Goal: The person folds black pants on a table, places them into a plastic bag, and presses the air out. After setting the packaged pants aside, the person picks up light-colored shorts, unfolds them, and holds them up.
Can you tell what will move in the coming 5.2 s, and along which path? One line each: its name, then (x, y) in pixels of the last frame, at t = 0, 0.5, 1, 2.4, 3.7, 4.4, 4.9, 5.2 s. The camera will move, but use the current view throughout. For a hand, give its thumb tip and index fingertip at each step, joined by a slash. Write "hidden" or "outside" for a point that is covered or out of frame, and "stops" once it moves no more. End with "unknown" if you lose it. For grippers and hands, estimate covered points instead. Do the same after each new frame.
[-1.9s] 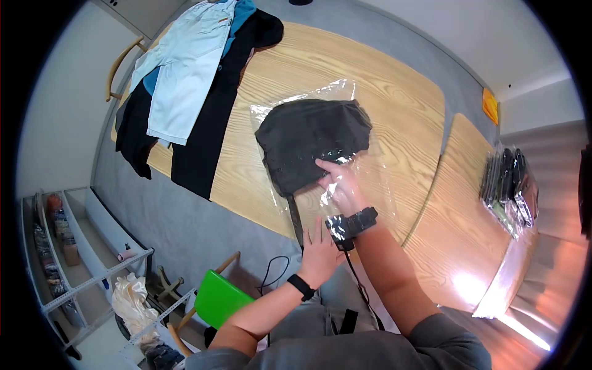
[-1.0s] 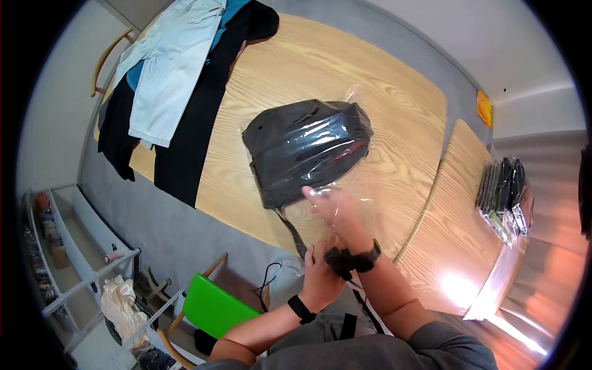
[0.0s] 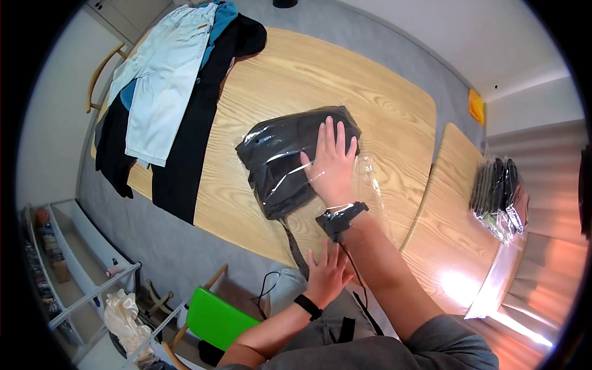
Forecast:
folded black pants: (291, 157) (291, 158) (290, 155) (294, 156) (315, 174) (328, 185) stops
clear plastic bag: (303, 173) (304, 174) (304, 172) (306, 176) (318, 193) (329, 200) stops
left hand: (351, 273)/(343, 250) (350, 272)/(343, 246) (348, 273)/(346, 253) (343, 270)/(341, 248) (271, 216)/(270, 221) (326, 211)/(324, 173) unknown
right hand: (304, 152)/(324, 123) (299, 158)/(304, 132) (255, 184)/(252, 156) (301, 213)/(301, 194) (369, 197)/(364, 195) (344, 190)/(347, 166) (338, 185)/(339, 161) (350, 191)/(349, 165)

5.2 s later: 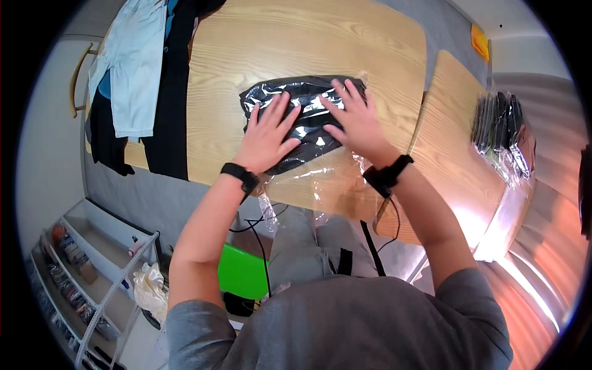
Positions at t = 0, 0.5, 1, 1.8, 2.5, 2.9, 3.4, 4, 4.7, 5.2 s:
folded black pants: (303, 118) (303, 120) (311, 129) (322, 138) (322, 136) (321, 133) (321, 128) stops
clear plastic bag: (306, 134) (308, 137) (315, 144) (324, 137) (323, 135) (322, 132) (322, 127) stops
left hand: (294, 138)/(293, 105) (259, 192)/(275, 180) (258, 177)/(265, 177) (260, 156)/(267, 170) (269, 165)/(265, 149) (325, 144)/(320, 109) unknown
right hand: (331, 122)/(325, 95) (375, 162)/(354, 150) (380, 164)/(370, 156) (385, 151)/(385, 154) (332, 115)/(340, 94) (333, 110)/(341, 91) (332, 108)/(339, 88) (325, 132)/(326, 107) (325, 126)/(325, 102) (336, 131)/(334, 106)

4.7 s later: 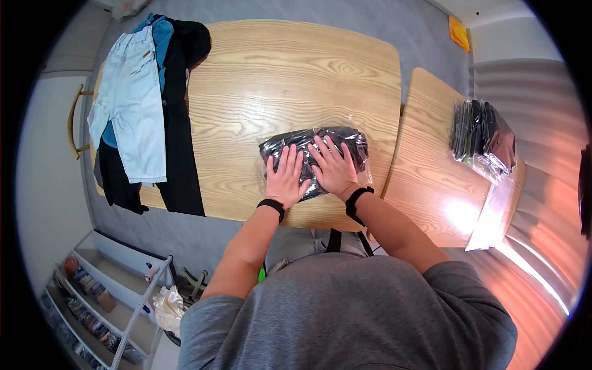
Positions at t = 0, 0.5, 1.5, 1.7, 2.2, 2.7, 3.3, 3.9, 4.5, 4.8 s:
folded black pants: (311, 161) (311, 157) (300, 191) (293, 180) (300, 168) (315, 175) (319, 176) (323, 181) stops
clear plastic bag: (313, 160) (312, 156) (302, 188) (295, 180) (301, 168) (317, 175) (320, 176) (323, 181) stops
left hand: (308, 178)/(299, 150) (305, 180)/(299, 153) (257, 212)/(259, 202) (240, 196)/(242, 177) (262, 198)/(256, 186) (285, 206)/(274, 190) (287, 204)/(287, 216) (329, 198)/(326, 170) unknown
right hand: (315, 163)/(312, 143) (324, 168)/(319, 149) (353, 215)/(355, 183) (343, 208)/(345, 176) (351, 199)/(358, 173) (365, 198)/(360, 183) (367, 198)/(368, 194) (333, 201)/(333, 178) unknown

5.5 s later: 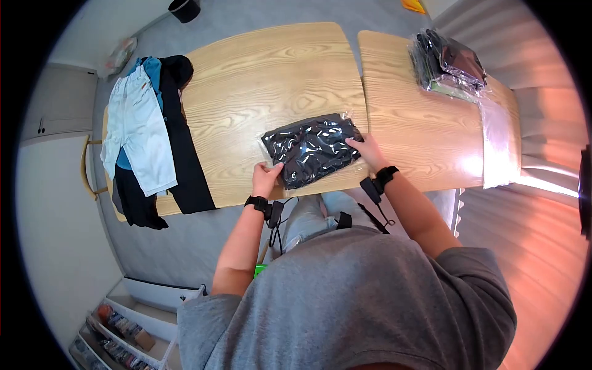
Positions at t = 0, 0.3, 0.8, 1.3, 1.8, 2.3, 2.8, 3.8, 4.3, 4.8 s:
folded black pants: (312, 149) (311, 150) (435, 94) (448, 59) (455, 59) (460, 55) stops
clear plastic bag: (312, 149) (311, 150) (435, 92) (448, 59) (455, 59) (460, 55) stops
light blue denim shorts: (139, 128) (139, 128) (139, 128) (139, 128) (139, 128) (139, 128) (139, 128) (134, 126) (115, 127) (258, 149)
left hand: (280, 163)/(267, 162) (292, 168)/(284, 164) (433, 105)/(419, 89) (452, 57)/(438, 48) (432, 45)/(411, 43) (279, 128)/(262, 126) (180, 164)/(172, 168) (174, 167)/(165, 164) (147, 141)/(147, 133) (294, 137)/(285, 119)
right hand: (348, 137)/(355, 132) (352, 143)/(351, 141) (496, 109)/(489, 99) (495, 73)/(489, 71) (497, 71)/(502, 65) (464, 116)/(460, 109) (401, 147)/(399, 144) (354, 174)/(354, 167) (340, 172)/(338, 163) (347, 151)/(342, 154)

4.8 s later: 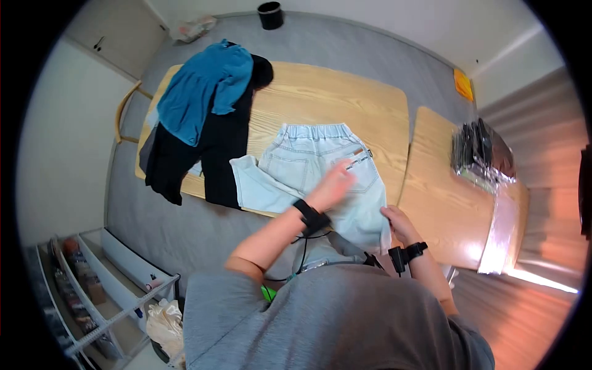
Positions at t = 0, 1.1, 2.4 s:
light blue denim shorts: (314, 174) (438, 313) (461, 352)
left hand: (351, 176)/(348, 159) (437, 326)/(440, 319) (487, 334)/(485, 328)
right hand: (383, 204)/(376, 205) (432, 304)/(446, 297) (462, 368)/(463, 360)

